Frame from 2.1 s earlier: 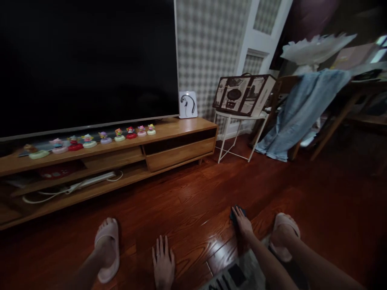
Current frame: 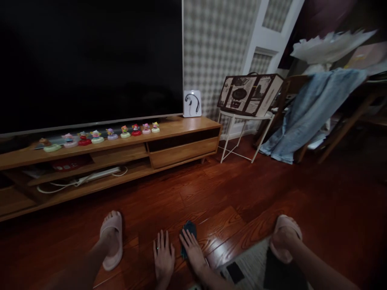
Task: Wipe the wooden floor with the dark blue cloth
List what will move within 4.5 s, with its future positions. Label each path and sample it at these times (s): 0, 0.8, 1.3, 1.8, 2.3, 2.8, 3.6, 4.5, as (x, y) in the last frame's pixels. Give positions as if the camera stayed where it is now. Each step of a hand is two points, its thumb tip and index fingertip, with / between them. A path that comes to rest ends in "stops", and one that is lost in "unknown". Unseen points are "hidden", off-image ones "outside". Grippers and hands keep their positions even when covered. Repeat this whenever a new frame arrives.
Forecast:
dark blue cloth: (188, 237) (223, 220) (199, 231) (202, 227) (214, 225) (214, 223) stops
right hand: (189, 248)/(177, 235) (227, 225)/(220, 209) (206, 243)/(194, 220) (212, 230)/(199, 216) (217, 233)/(209, 215) (216, 229)/(209, 217) (216, 230)/(210, 221) (215, 232)/(207, 215)

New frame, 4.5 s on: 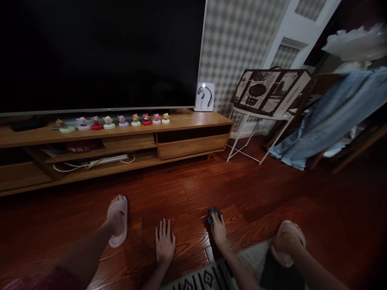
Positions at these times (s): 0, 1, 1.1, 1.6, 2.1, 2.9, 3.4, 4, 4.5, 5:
dark blue cloth: (214, 217) (231, 220) (241, 218) (187, 218) (254, 228) (230, 224) (195, 240) (210, 192) (178, 194) (248, 219)
right hand: (215, 227)/(209, 211) (235, 230)/(224, 219) (240, 227)/(235, 213) (193, 232)/(180, 219) (240, 230)/(241, 214) (231, 240)/(223, 220) (204, 259)/(189, 248) (203, 197)/(205, 185) (184, 204)/(173, 196) (242, 226)/(244, 212)

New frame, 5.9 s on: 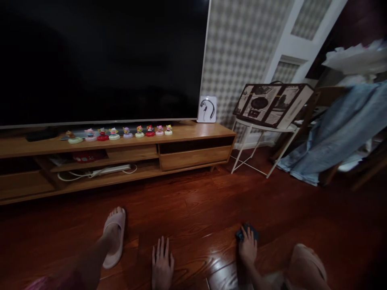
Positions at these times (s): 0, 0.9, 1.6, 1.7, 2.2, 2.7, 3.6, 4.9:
dark blue cloth: (247, 234) (254, 237) (217, 221) (215, 224) (210, 250) (251, 229) (254, 228) (184, 220)
right hand: (243, 240)/(242, 227) (257, 247)/(260, 232) (218, 234)/(211, 217) (216, 236)/(209, 219) (219, 260)/(206, 248) (238, 224)/(240, 217) (252, 235)/(248, 221) (188, 235)/(177, 218)

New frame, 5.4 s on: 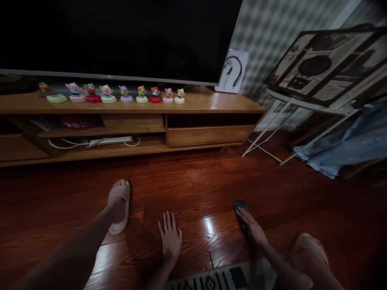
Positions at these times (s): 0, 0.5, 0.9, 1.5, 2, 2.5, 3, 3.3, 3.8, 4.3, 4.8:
dark blue cloth: (242, 215) (207, 220) (211, 201) (205, 205) (201, 227) (199, 222) (196, 241) (195, 240) (196, 216) (192, 212) (182, 224)
left hand: (176, 227)/(172, 213) (176, 227)/(172, 213) (176, 227)/(172, 213) (176, 227)/(172, 213) (176, 226)/(172, 213) (175, 224)/(172, 212) (176, 225)/(171, 212) (175, 226)/(171, 213) (175, 225)/(174, 211) (162, 232)/(167, 217) (159, 232)/(159, 216)
right hand: (247, 224)/(235, 211) (205, 232)/(201, 213) (212, 214)/(205, 198) (208, 221)/(198, 199) (200, 239)/(191, 224) (202, 230)/(192, 216) (192, 250)/(187, 231) (193, 252)/(186, 232) (192, 226)/(189, 209) (188, 221)/(188, 204) (178, 237)/(175, 218)

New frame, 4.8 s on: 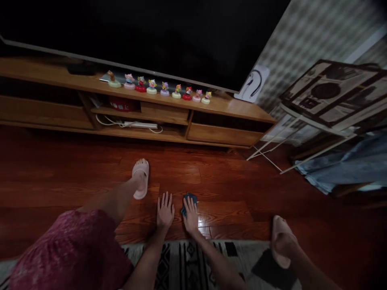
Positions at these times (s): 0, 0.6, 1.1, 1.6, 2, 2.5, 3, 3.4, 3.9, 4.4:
dark blue cloth: (189, 205) (191, 207) (200, 177) (183, 219) (222, 198) (196, 210) (194, 213) (192, 208) (186, 188) (170, 174)
left hand: (171, 206)/(171, 195) (172, 206)/(171, 194) (172, 207)/(172, 195) (172, 206)/(171, 195) (172, 205)/(171, 194) (172, 205)/(170, 194) (193, 226)/(198, 210) (192, 221)/(199, 207) (187, 197)/(191, 186) (174, 181)/(177, 175)
right hand: (185, 214)/(184, 199) (189, 220)/(184, 205) (190, 186)/(192, 181) (181, 234)/(177, 218) (220, 203)/(219, 194) (187, 216)/(192, 203) (209, 220)/(213, 210) stops

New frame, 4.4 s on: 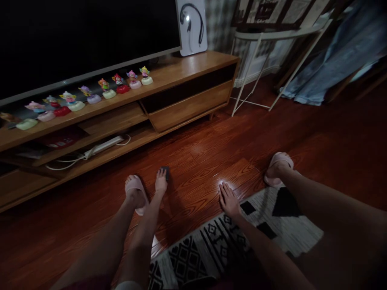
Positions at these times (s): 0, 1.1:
dark blue cloth: (164, 174) (171, 181)
left hand: (170, 178)/(171, 171) (188, 187)/(184, 179)

